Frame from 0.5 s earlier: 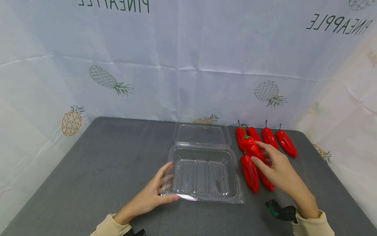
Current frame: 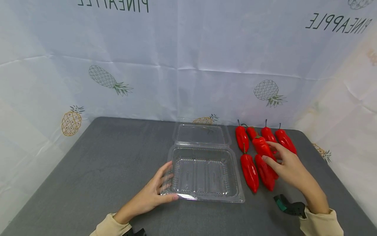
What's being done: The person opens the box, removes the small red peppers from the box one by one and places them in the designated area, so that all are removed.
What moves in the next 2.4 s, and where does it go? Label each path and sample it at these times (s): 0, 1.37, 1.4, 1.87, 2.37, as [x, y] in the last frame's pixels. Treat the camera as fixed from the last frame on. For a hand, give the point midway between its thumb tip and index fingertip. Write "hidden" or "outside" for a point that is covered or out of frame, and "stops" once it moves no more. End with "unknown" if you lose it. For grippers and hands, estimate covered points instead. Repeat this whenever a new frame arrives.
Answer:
small red pepper: [265, 154] [282, 164] [282, 164] [286, 168] hidden
right hand: [266, 151] [285, 159] [285, 159] [288, 164] unknown

